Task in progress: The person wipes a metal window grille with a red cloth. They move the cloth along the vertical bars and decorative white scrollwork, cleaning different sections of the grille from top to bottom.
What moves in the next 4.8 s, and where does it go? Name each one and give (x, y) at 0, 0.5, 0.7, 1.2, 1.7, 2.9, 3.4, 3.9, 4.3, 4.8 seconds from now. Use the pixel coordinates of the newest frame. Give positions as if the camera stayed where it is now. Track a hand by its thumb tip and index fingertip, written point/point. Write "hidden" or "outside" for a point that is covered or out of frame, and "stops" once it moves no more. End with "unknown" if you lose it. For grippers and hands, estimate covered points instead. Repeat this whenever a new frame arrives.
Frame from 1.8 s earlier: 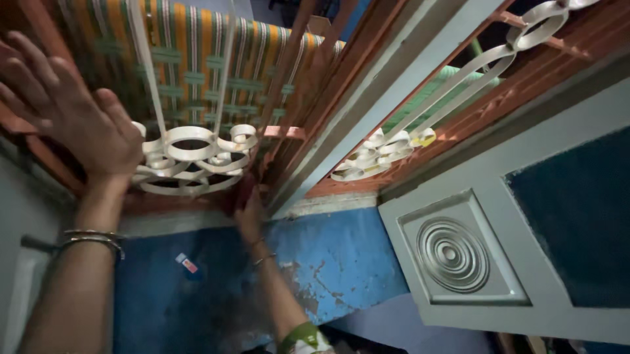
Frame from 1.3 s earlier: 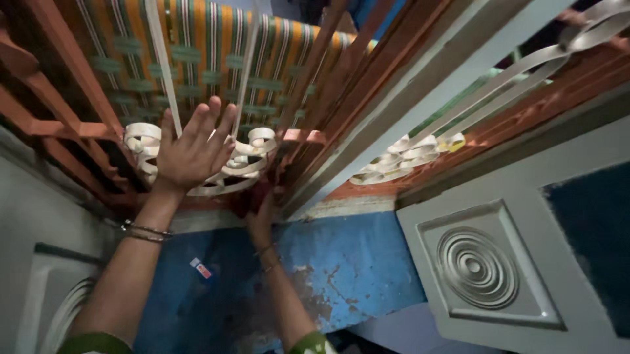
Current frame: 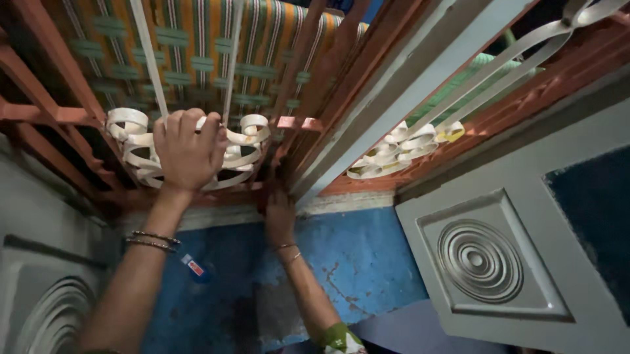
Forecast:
red cloth: (268, 196) (285, 213) (274, 178) (261, 192) (265, 193) (267, 171) (268, 167) (259, 197) (243, 186) (243, 191)
left hand: (224, 132)/(216, 118) (215, 131)/(208, 118) (208, 128)/(201, 118) (203, 128)/(196, 119) (205, 130)/(198, 121) (199, 133)/(191, 125) stops
right hand: (270, 203)/(272, 184) (291, 222)/(290, 197) (274, 188)/(282, 171) (261, 201)/(263, 180) (264, 207)/(263, 183) (264, 185)/(281, 155) (261, 166)/(268, 160) (251, 207)/(266, 175) (231, 187)/(249, 161) (237, 191)/(246, 172)

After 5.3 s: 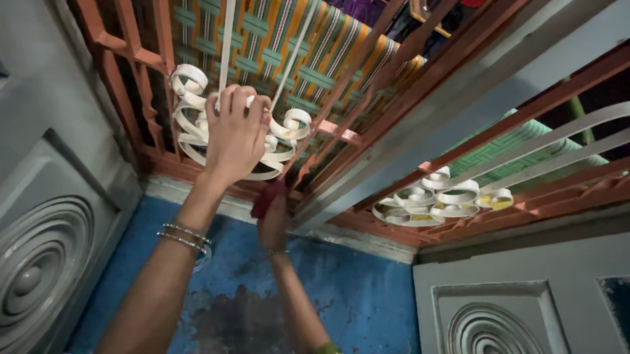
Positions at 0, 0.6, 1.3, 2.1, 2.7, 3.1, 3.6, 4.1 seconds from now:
red cloth: (268, 199) (283, 233) (126, 279) (149, 152) (190, 135) (200, 134) (202, 138) (208, 152)
left hand: (271, 117)/(267, 106) (273, 228)/(247, 192) (126, 281)/(121, 277) (189, 163)/(161, 153) (229, 154)/(220, 124) (222, 162)/(224, 124) (233, 171)/(226, 129) (239, 175)/(224, 137)
right hand: (280, 195)/(270, 184) (288, 226)/(288, 216) (179, 263)/(196, 221) (302, 221)/(302, 203) (275, 121)/(282, 92) (266, 117)/(273, 79) (268, 119)/(278, 83) (269, 124)/(275, 90)

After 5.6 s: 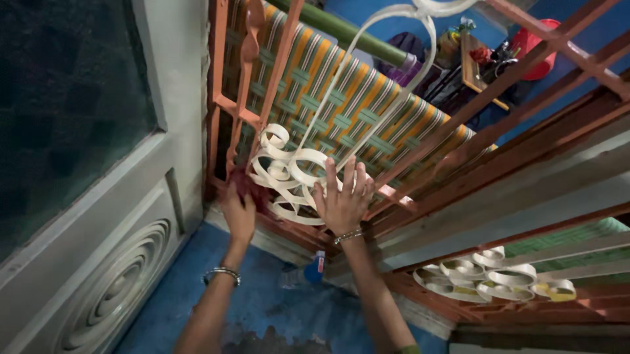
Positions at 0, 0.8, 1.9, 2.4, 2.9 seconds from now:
red cloth: (248, 189) (224, 152) (229, 155) (224, 200) (235, 198)
left hand: (249, 190)/(236, 172) (237, 168)/(218, 148) (237, 170)/(218, 147) (230, 219)/(215, 201) (244, 215)/(231, 194)

